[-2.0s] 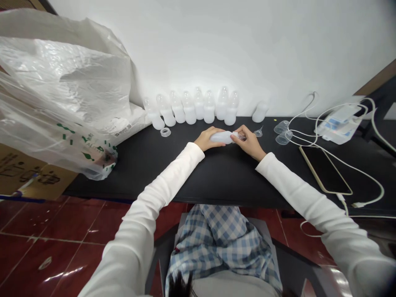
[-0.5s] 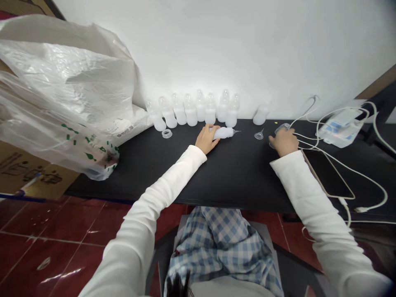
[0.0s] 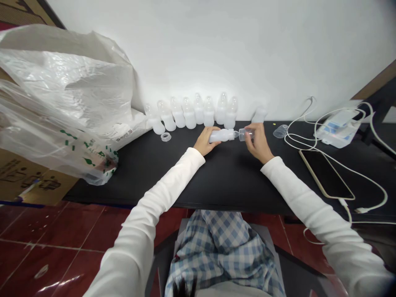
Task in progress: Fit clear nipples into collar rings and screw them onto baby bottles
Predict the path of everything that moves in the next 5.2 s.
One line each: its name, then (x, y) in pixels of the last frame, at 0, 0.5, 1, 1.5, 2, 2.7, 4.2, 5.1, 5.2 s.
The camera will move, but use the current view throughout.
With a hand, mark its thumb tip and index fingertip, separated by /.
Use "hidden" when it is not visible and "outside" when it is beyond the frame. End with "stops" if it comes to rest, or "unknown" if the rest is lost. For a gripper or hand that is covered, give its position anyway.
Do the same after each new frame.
white baby bottle with nipple: (223, 135) (219, 145) (229, 146) (227, 144) (228, 139) (228, 133) (244, 118) stops
clear plastic bottle cap: (245, 134) (236, 143) (242, 146) (240, 143) (243, 135) (232, 115) (248, 105) stops
translucent collar ring: (166, 137) (166, 137) (166, 137) (166, 137) (166, 137) (166, 137) (225, 143) (235, 145) (238, 146)
clear silicone nipple: (258, 137) (258, 137) (258, 137) (258, 137) (258, 137) (258, 137) (255, 135) (238, 144) (239, 146)
left hand: (219, 141)/(220, 130) (223, 137)/(221, 145) (227, 151)/(229, 139) (230, 148)/(228, 140) (228, 144)/(225, 137) (225, 139)/(224, 134) (228, 145)/(231, 140) (238, 136)/(238, 140) (239, 139)/(240, 139)
right hand: (244, 133)/(243, 128) (236, 143)/(233, 138) (236, 133)/(240, 143) (242, 134)/(245, 140) (240, 132)/(241, 134) (224, 143)/(228, 137) (251, 137)/(252, 133) (232, 139)/(239, 139) (235, 136)/(240, 138)

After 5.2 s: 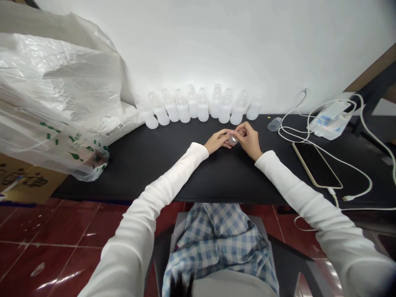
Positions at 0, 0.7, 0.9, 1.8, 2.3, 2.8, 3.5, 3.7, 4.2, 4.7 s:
translucent collar ring: (232, 139) (233, 133) (231, 134) (228, 133) (229, 132) (228, 132) (230, 134) stops
left hand: (234, 132)/(235, 133) (230, 131)/(229, 131) (236, 135)/(232, 132) (229, 138)/(225, 135) (231, 132)/(226, 134) (231, 132)/(226, 134) (230, 133)/(225, 133) (230, 135)/(227, 132) (231, 135)/(226, 134) (226, 130)/(228, 132)

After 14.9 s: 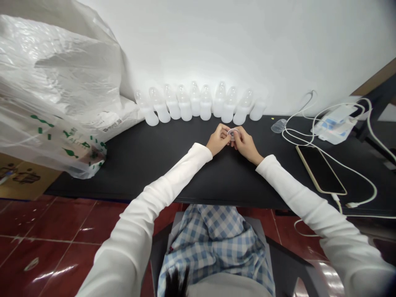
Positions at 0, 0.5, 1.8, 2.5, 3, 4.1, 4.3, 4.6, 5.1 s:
left hand: (235, 135)/(228, 132) (231, 135)/(228, 131) (230, 135)/(225, 137) stops

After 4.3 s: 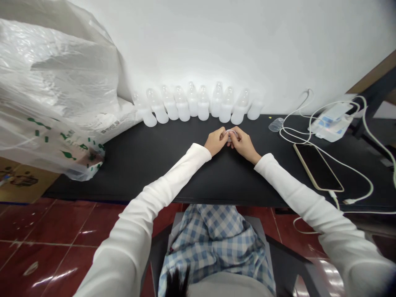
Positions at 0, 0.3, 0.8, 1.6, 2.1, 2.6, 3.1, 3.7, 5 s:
left hand: (230, 133)/(222, 138) (231, 135)/(225, 137) (230, 137)/(223, 138) (227, 131)/(223, 133) (227, 133)/(225, 130) (227, 134)/(223, 133) (227, 133)/(224, 131) (229, 134)/(223, 133) (233, 129)/(227, 130)

